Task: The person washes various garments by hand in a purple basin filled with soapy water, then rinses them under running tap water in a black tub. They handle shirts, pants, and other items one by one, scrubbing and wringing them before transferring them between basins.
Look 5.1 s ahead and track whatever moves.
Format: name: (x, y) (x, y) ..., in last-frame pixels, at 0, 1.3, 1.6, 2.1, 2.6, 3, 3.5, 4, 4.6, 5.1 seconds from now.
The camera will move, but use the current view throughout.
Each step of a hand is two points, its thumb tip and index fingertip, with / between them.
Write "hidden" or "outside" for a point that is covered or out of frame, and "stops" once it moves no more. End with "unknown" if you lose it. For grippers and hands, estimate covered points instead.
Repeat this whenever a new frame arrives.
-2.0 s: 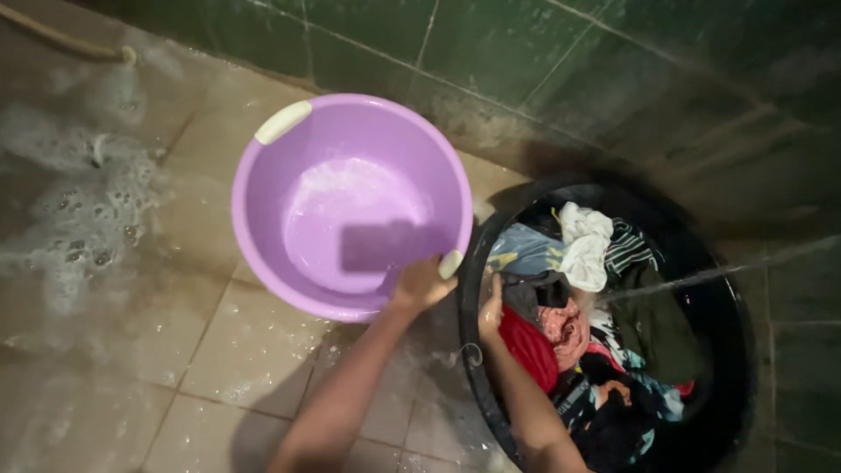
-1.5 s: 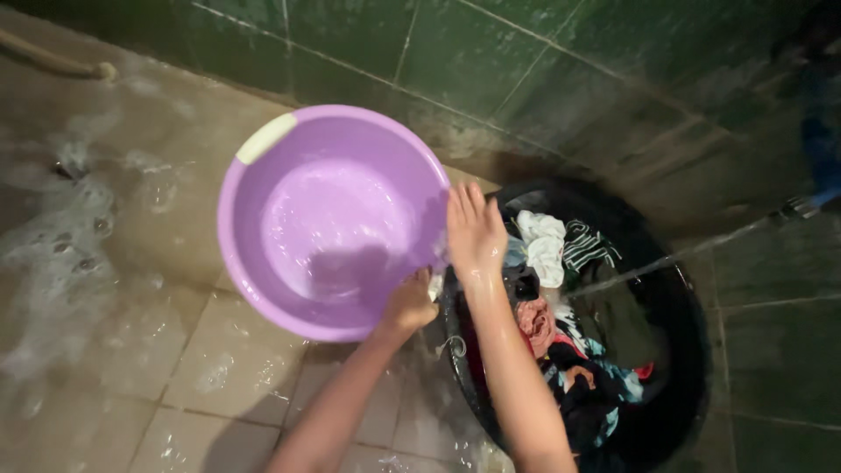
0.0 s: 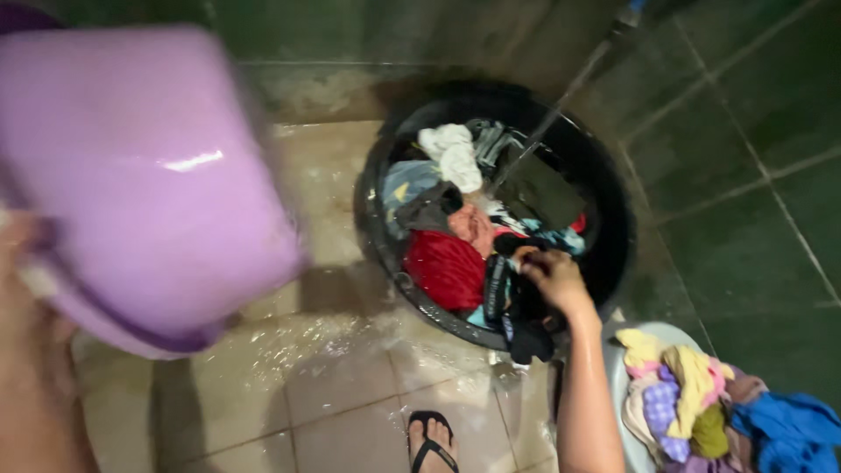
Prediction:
purple plastic basin: (145, 184) (199, 234) stops
grey-brown drawstring shorts: hidden hidden (480, 310) (480, 310) (480, 310) (492, 300) (491, 277) (492, 296) (599, 267) (787, 221)
left hand: (86, 219)/(74, 211) (471, 248)/(457, 221) (494, 249)/(467, 217) (489, 210)/(468, 189) (500, 223)/(481, 218) (446, 315)/(463, 260) (448, 264)/(437, 250) (435, 299)/(455, 272) (523, 238)/(529, 227) (485, 242)/(485, 235)
right hand: (526, 268)/(538, 255) (439, 287)/(433, 268) (523, 256)/(559, 228) (494, 223)/(525, 198) (523, 225)/(532, 204) (481, 321)/(490, 272) (490, 259)/(488, 248) (497, 310)/(494, 280) (669, 260)/(664, 237) (793, 223)/(791, 205)

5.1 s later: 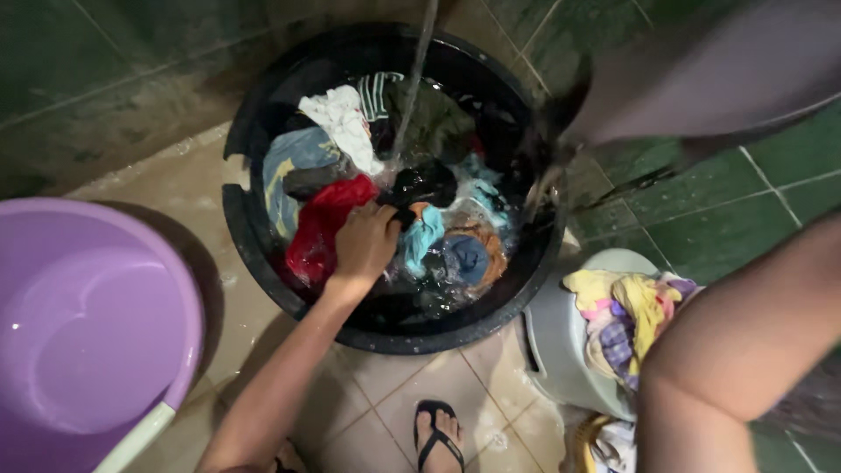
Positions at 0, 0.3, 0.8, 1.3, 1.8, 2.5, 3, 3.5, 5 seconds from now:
grey-brown drawstring shorts: (696, 85) (607, 77) (479, 129) stops
light blue and black garment bundle: (423, 236) (423, 236) (413, 252) (417, 246) (422, 240) hidden (419, 254) (398, 250) (402, 245)
left hand: (396, 219)/(394, 210) (405, 225)/(404, 216) (371, 218)/(362, 210) (387, 228)/(380, 219) (377, 179)/(375, 182) (504, 219)/(487, 202) (377, 209)/(361, 193) (367, 222)/(354, 198) (380, 215)/(379, 199)
right hand: (702, 88)/(697, 66) (663, 61)/(668, 40) (419, 220)/(421, 208) (419, 242)/(419, 232) (425, 237)/(421, 228) (634, 120)/(644, 122) (426, 244)/(435, 231) (398, 252)/(401, 238) (394, 240)/(399, 240)

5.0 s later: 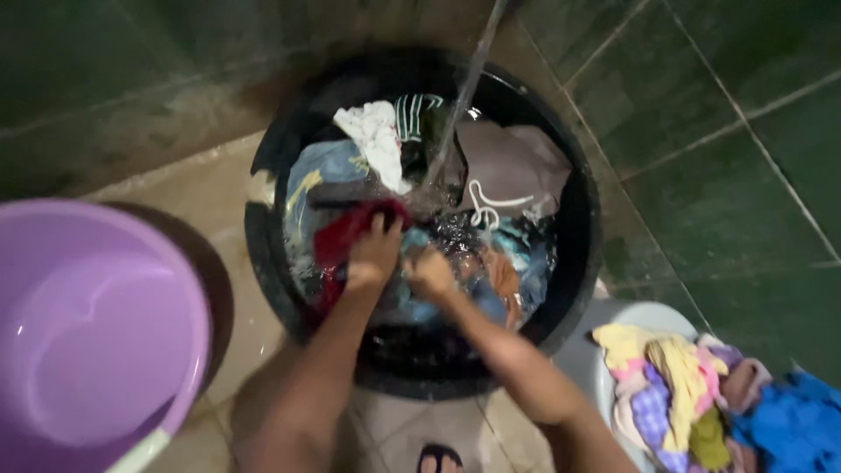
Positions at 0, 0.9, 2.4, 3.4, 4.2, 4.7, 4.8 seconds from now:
light blue and black garment bundle: (418, 269) (415, 254) hidden (478, 239) (414, 226) (29, 288) (35, 323)
red shirt: (348, 236) (348, 236) (348, 236) (348, 236) (348, 236) (359, 251) (352, 248)
left hand: (394, 234)/(396, 217) (388, 197)/(404, 184) (390, 251)/(367, 199) (473, 211)/(503, 157) (422, 178)/(423, 181) (1, 266)/(6, 234) (12, 303)/(18, 275)
right hand: (405, 261)/(410, 260) (433, 205)/(433, 214) (394, 259)/(397, 247) (510, 200)/(447, 194) (416, 254)/(425, 250) (379, 230)/(384, 204) (367, 253)/(371, 232)

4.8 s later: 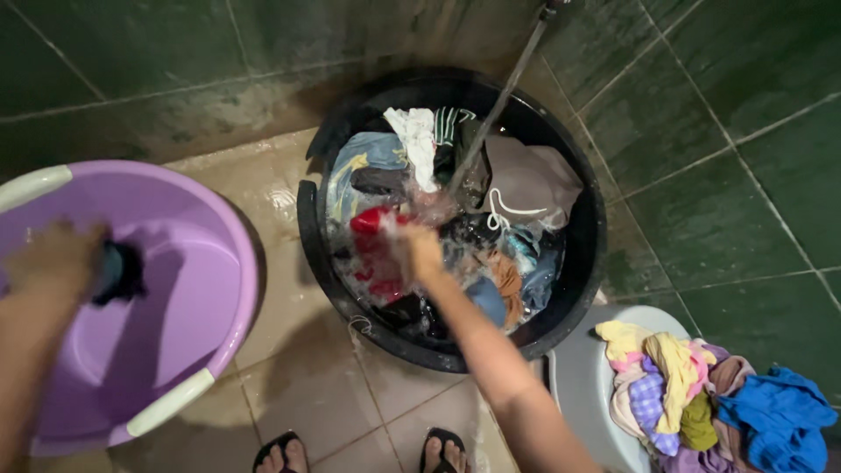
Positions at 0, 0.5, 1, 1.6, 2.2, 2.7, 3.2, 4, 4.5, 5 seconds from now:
light blue and black garment bundle: (116, 271) (114, 331) stops
red shirt: (378, 247) (445, 224) (640, 172) (415, 249) (431, 276) (453, 221) (451, 212) (438, 238) (441, 244) (437, 248)
left hand: (99, 253)/(106, 231) (354, 249)/(346, 200) (432, 197)/(433, 190) (401, 232)/(399, 225) (444, 210)/(437, 212) (423, 114)/(446, 123) (459, 181)/(462, 184) (392, 238)/(385, 232) (399, 235)/(399, 230) (396, 242)/(411, 212)
right hand: (392, 251)/(397, 233) (469, 166)/(472, 168) (711, 141)/(696, 144) (416, 275)/(430, 241) (432, 243)/(445, 208) (495, 210)/(498, 172) (474, 194)/(470, 198) (516, 262)/(515, 257) (474, 284)/(482, 278) (524, 260)/(525, 246)

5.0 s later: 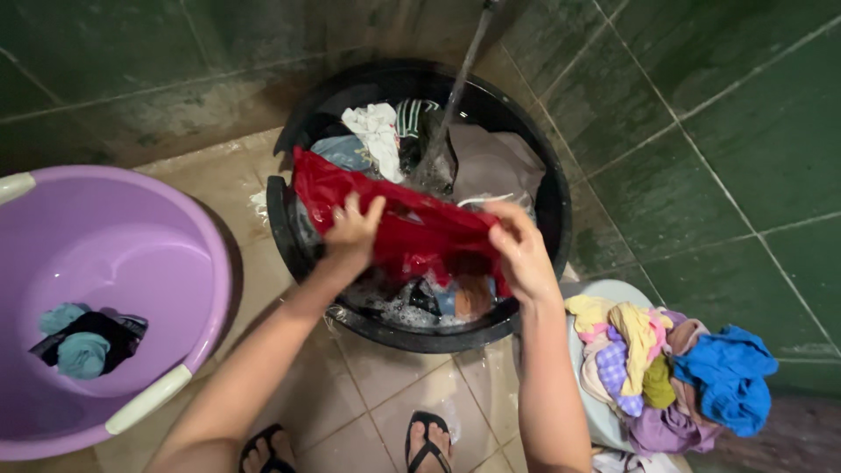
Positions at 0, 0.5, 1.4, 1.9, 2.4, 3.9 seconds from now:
red shirt: (407, 230) (396, 230) (405, 226) (471, 117) (463, 204) (554, 182)
right hand: (489, 235)/(489, 221) (462, 279)/(460, 232) (445, 236)/(448, 206) (672, 82)/(671, 4) (542, 127)/(562, 92) (683, 157)/(663, 151)

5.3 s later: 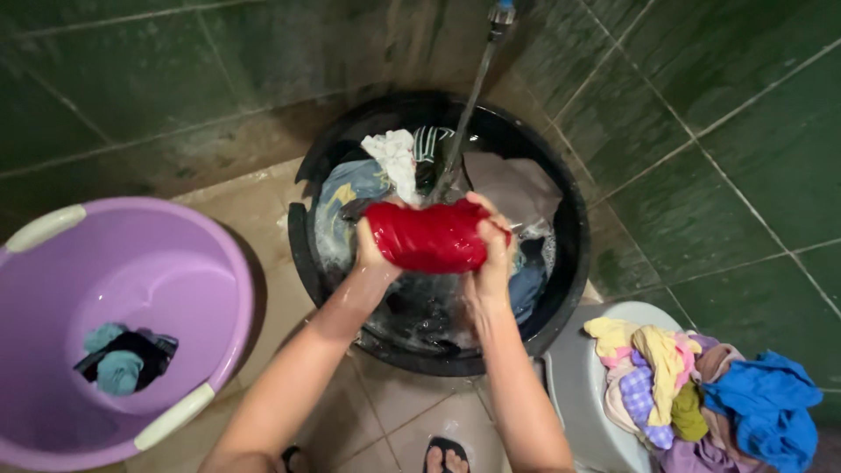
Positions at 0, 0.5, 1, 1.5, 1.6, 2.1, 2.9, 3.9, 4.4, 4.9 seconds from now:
red shirt: (428, 236) (376, 298) (53, 297) (146, 312) stops
large black garment: hidden hidden (413, 280) (398, 285) (420, 266) (409, 280) (421, 300) (410, 269) (409, 258) (465, 260)
left hand: (387, 206)/(407, 209) (385, 241)/(390, 246) (41, 315)/(49, 276) (308, 303)/(289, 253) (366, 284)/(352, 225) (356, 192)/(346, 188) (418, 282)/(412, 265) (362, 182)/(342, 163) (403, 283)/(401, 272) (438, 253)/(410, 221)
right hand: (479, 229)/(472, 225) (352, 351)/(363, 340) (374, 307)/(382, 288) (414, 230)/(420, 233) (460, 212)/(460, 219) (495, 261)/(502, 260) (416, 307)/(424, 276) (443, 267)/(461, 256) (411, 309)/(414, 294) (518, 222)/(521, 199)

